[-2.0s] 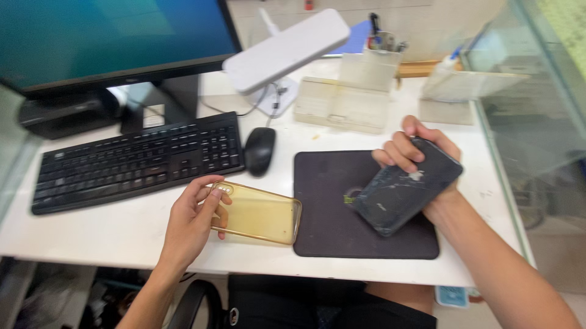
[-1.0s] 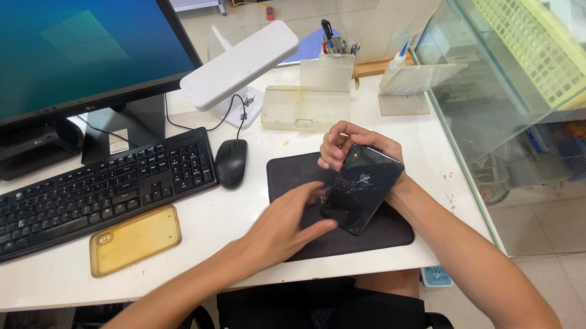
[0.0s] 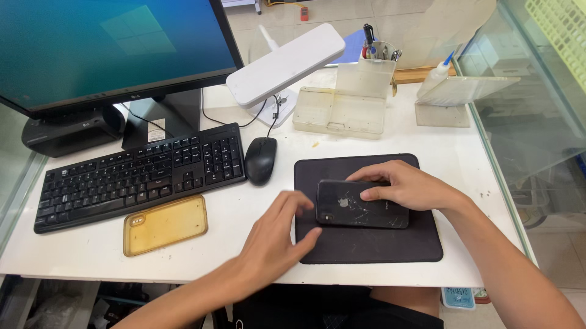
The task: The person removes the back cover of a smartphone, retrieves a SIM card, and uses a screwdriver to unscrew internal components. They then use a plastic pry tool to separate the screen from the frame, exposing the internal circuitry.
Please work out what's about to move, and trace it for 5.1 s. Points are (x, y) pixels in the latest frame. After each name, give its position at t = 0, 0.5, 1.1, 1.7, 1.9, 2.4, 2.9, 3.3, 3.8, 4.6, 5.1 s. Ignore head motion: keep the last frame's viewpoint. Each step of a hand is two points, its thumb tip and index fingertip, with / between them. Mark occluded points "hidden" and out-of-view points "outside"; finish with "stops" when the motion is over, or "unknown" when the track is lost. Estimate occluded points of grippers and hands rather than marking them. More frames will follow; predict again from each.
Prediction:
clear plastic tub of tools: hidden hidden hidden (549, 206) (549, 206) (486, 188) (566, 300) outside outside (528, 312) (477, 280)
plastic box with blue lid: (458, 297) (458, 297) (458, 297) (458, 297) (458, 297) (458, 297) (458, 297) (458, 297) (458, 297) (458, 281) outside
left hand: (319, 232)/(310, 204) (341, 234)/(340, 180) (362, 235)/(371, 198) outside outside outside outside/(460, 323) outside/(473, 327) (461, 316)/(469, 313) (462, 293)/(475, 286) outside
right hand: (363, 197)/(351, 184) (367, 194)/(361, 178) (409, 244)/(407, 208) outside (569, 297)/(566, 288) (482, 193)/(504, 199) (572, 327)/(575, 309) outside outside outside/(533, 321) outside/(498, 321)

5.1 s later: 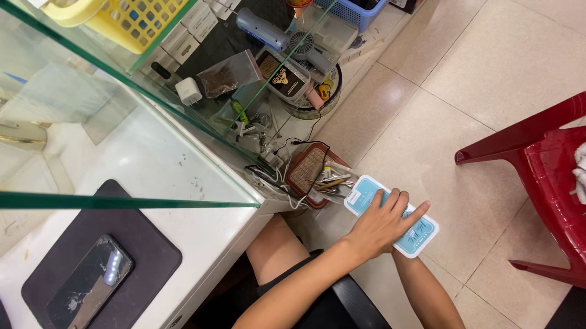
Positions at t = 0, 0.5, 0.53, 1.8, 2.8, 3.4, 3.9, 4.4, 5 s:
black smartphone with cracked back: (90, 284) (90, 284) (90, 284) (90, 284) (90, 284) (90, 284) (90, 284) (88, 293) outside
clear plastic tub of tools: (337, 183) (321, 173) (321, 173) (333, 184) (341, 196) stops
plastic box with blue lid: (391, 216) (360, 182) (361, 178) (332, 29) stops
left hand: (388, 240)/(428, 201) (365, 200)/(387, 170) (364, 196)/(384, 167) (344, 231)/(343, 223) outside/(225, 328) outside/(225, 319) (121, 312)/(77, 279) (107, 306)/(83, 270) outside
right hand: (396, 204)/(387, 190) (391, 194)/(387, 179) (391, 187)/(389, 172) (342, 189)/(338, 178) (321, 192)/(319, 180) (321, 192)/(320, 184) (322, 182)/(323, 177) (329, 187)/(332, 180) (390, 214)/(364, 186)

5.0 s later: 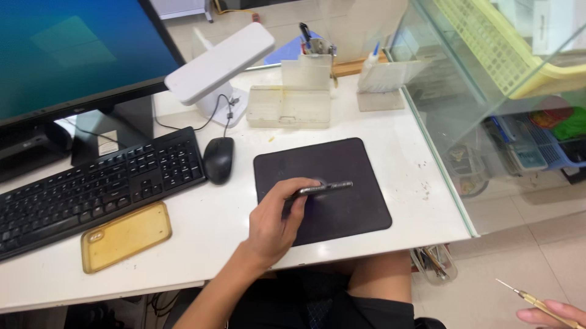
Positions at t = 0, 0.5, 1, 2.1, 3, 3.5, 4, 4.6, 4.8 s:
black smartphone with cracked back: (320, 190) (306, 206) (300, 205) (294, 207) (290, 203) (288, 199) (293, 197) (301, 202) (295, 207)
gold precision screwdriver: (540, 305) (397, 208) (328, 181) hidden hidden hidden hidden (309, 208) (310, 217)
left hand: (306, 194)/(308, 182) (302, 213)/(301, 198) (299, 209)/(299, 195) (297, 207)/(297, 195) (295, 201)/(295, 193) (295, 198)/(296, 190) (295, 198)/(297, 187) (299, 203)/(300, 192) (299, 208)/(294, 195)
right hand: (548, 310)/(524, 276) (395, 205)/(445, 158) (328, 188)/(353, 141) (305, 222)/(314, 202) (311, 214)/(274, 187) (299, 193)/(259, 157) (290, 204)/(265, 153) (311, 219)/(293, 186) (305, 213)/(293, 198)

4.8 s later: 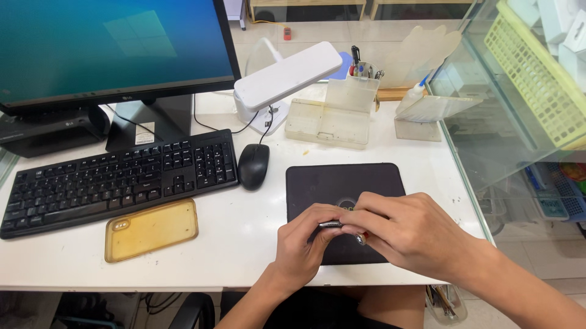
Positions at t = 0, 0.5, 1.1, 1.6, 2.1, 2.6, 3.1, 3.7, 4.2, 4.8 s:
black smartphone with cracked back: (337, 225) (352, 228) (351, 225) (345, 221) (343, 220) (342, 220) (333, 220) (336, 223) (331, 230) (336, 223)
gold precision screwdriver: (360, 238) (387, 124) (395, 115) (418, 195) (400, 203) (389, 212) hidden hidden hidden hidden
left hand: (343, 226)/(340, 213) (350, 236)/(349, 221) (349, 231)/(348, 217) (343, 223)/(342, 212) (344, 224)/(345, 211) (344, 224)/(343, 212) (340, 222)/(339, 210) (342, 225)/(339, 214) (340, 227)/(339, 219) (343, 224)/(341, 213)
right hand: (353, 233)/(345, 217) (370, 122)/(373, 119) (379, 111)/(370, 119) (415, 194)/(404, 170) (379, 214)/(424, 162) (367, 221)/(390, 182) (366, 243)/(369, 224) (375, 239)/(341, 200) (358, 290)/(331, 225) (379, 243)/(347, 195)

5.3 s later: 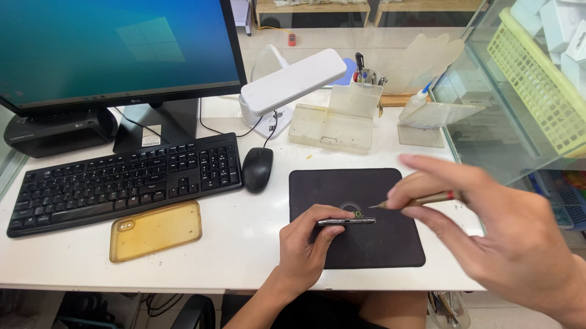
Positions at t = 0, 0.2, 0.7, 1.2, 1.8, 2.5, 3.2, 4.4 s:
black smartphone with cracked back: (346, 221) (347, 221) (337, 224) (346, 227) (342, 222) (343, 218) (386, 233) (366, 230)
gold precision screwdriver: (419, 201) (435, 191) (368, 234) (373, 132) (391, 137) (423, 167) stops
left hand: (344, 224)/(344, 215) (344, 225)/(344, 214) (344, 227)/(342, 214) (343, 230)/(342, 218) (338, 224)/(334, 211) (368, 220)/(334, 180) (391, 227)/(385, 212) (376, 230)/(362, 203)
right hand: (415, 217)/(406, 160) (418, 208)/(413, 157) (360, 237)/(356, 220) (359, 131)/(361, 130) (382, 141)/(385, 136) (454, 248)/(459, 231) (431, 286)/(442, 282) (436, 293)/(442, 287)

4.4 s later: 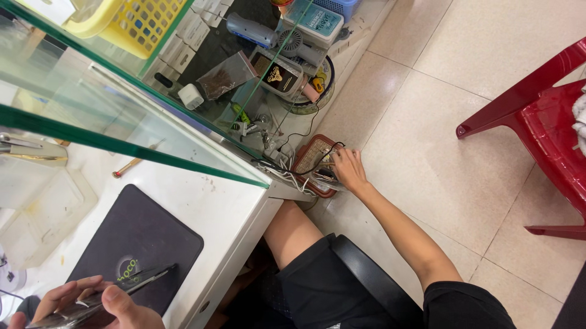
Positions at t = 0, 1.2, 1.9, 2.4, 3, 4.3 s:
black smartphone with cracked back: (101, 298) outside outside outside outside outside
flat pry blade with black grip: hidden (355, 173) (159, 262) (134, 245) (74, 240) (74, 240)
thin silver pry blade: hidden hidden hidden hidden (86, 222) outside
left hand: (108, 287)/(63, 291) (66, 304)/outside (73, 310)/outside (75, 309)/outside (53, 297)/outside (81, 304)/outside
right hand: (336, 167)/(334, 158) (354, 166)/(355, 157) (169, 261)/(164, 245) (148, 245)/(138, 234) (105, 210)/(75, 217) outside

